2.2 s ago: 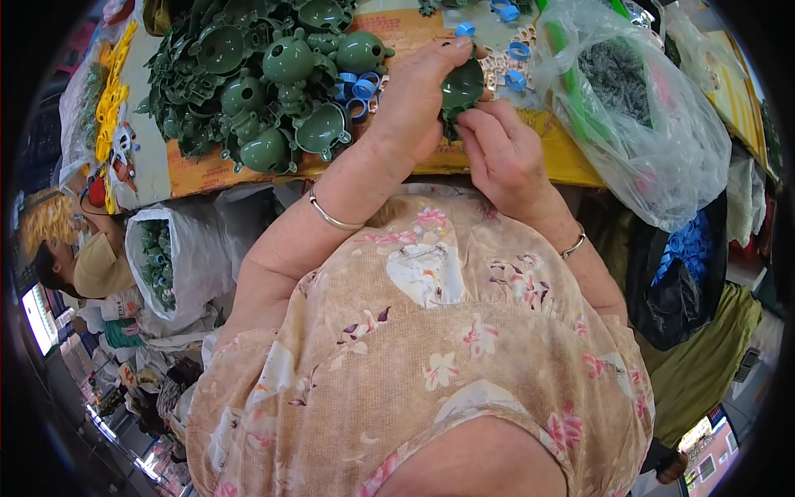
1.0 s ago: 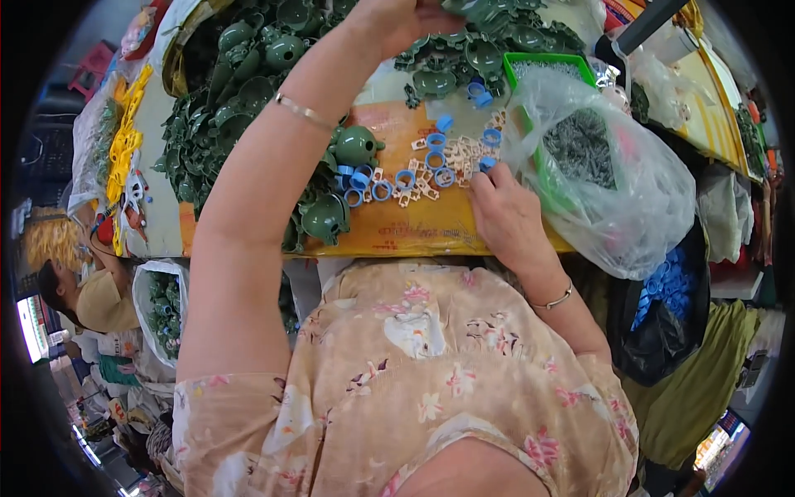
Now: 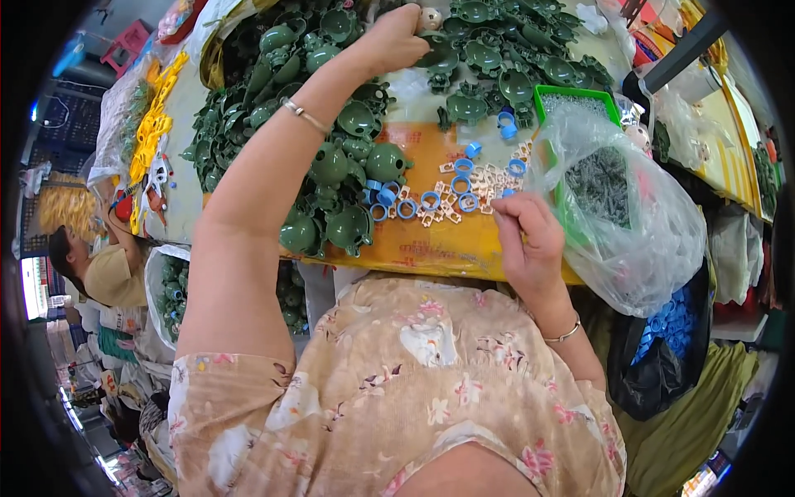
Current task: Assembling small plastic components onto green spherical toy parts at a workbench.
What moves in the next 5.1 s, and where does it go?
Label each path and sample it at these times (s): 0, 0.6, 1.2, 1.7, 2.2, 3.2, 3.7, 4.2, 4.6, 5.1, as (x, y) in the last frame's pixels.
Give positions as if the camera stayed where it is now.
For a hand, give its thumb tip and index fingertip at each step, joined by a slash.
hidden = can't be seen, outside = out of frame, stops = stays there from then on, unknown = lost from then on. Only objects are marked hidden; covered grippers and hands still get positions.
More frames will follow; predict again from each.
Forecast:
green plastic toy half-shell: hidden (482, 161) (479, 177) (459, 112) (441, 64) stops
green plastic toy half-shell: hidden hidden hidden hidden hidden hidden hidden (410, 138) (399, 142) (409, 192)
left hand: (418, 46)/(420, 34) (484, 115)/(503, 133) (486, 138)/(496, 147) (490, 12)/(484, 40) (416, 28)/(413, 23) (395, 15)/(399, 8) (384, 20)/(406, 12) (397, 124)/(407, 112) (396, 122)/(398, 111) (437, 157)/(420, 130)
right hand: (501, 213)/(499, 205) (483, 202)/(486, 193) (474, 207)/(477, 204) (485, 237)/(488, 235) (494, 246)/(494, 239) (493, 235)/(491, 224) (492, 234)/(488, 223) (489, 234)/(485, 228) (488, 236)/(495, 235) (482, 231)/(490, 231)

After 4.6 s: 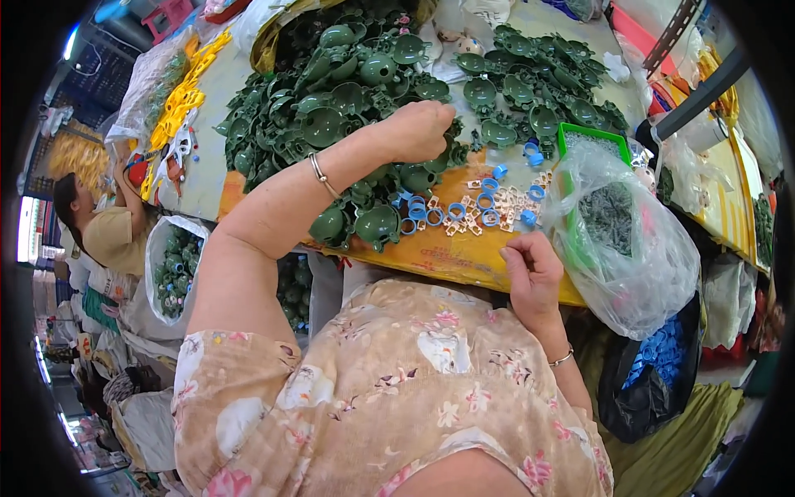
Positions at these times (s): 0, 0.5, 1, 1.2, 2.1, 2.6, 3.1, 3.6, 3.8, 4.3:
green plastic toy half-shell: hidden (459, 155) (448, 162) (446, 159) (479, 238) (473, 236) (464, 159) hidden hidden hidden
green plastic toy half-shell: (437, 154) (438, 201) (438, 201) (438, 201) (438, 201) (438, 201) (438, 201) (438, 201) (438, 201) (478, 179)
left hand: (432, 137)/(435, 128) (465, 175)/(452, 149) (447, 170)/(454, 143) (438, 170)/(445, 144) (489, 207)/(503, 207) (486, 212)/(500, 210) (480, 124)/(479, 136) (537, 54)/(523, 57) (483, 180)/(484, 165) (482, 194)/(491, 178)
right hand: (504, 251)/(511, 251) (499, 246)/(507, 247) (504, 238)/(507, 236) (504, 241)/(505, 237) (505, 231)/(510, 223) (497, 225)/(502, 222) (496, 239)/(496, 235) (494, 262)/(499, 257) (515, 239)/(518, 234) (523, 270)/(525, 265)

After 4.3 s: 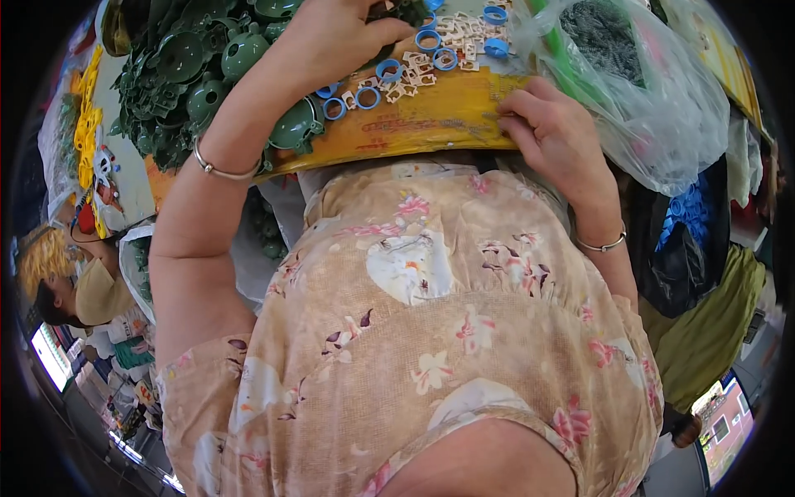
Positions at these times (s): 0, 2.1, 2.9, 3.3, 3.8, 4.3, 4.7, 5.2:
green plastic toy half-shell: (395, 17) (439, 95) outside outside outside hidden hidden hidden
green plastic toy half-shell: hidden hidden hidden hidden outside (412, 2) (430, 15) (441, 19)
left hand: (410, 36)/(417, 12) (439, 99)/(449, 76) unknown
right hand: (506, 119)/(507, 112) (455, 86)/(461, 70) (467, 115)/(461, 111) (470, 100)/(467, 92) (485, 86)/(477, 73) (457, 47)/(456, 32) (448, 67)/(451, 56) (442, 74)/(441, 63)

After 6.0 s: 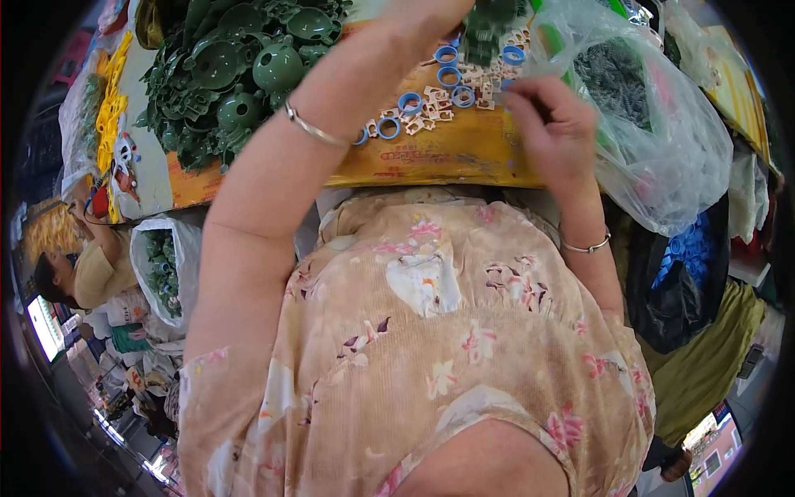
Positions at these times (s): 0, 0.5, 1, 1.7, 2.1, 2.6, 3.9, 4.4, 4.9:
green plastic toy half-shell: hidden hidden hidden (437, 98) (440, 88) (440, 91) (470, 45) hidden hidden
left hand: outside outside (333, 138)/(354, 122) (425, 60)/(426, 53) (437, 38)/(448, 31) (437, 41)/(446, 41) (434, 45)/(438, 37) outside (502, 117)/(506, 118)
right hand: (506, 103)/(510, 93) (522, 110)/(524, 103) (497, 122)/(507, 124) (465, 120)/(461, 107) (461, 127)/(462, 114) (449, 140)/(444, 124) (520, 145)/(522, 136) (522, 149)/(522, 146) (517, 121)/(516, 118)

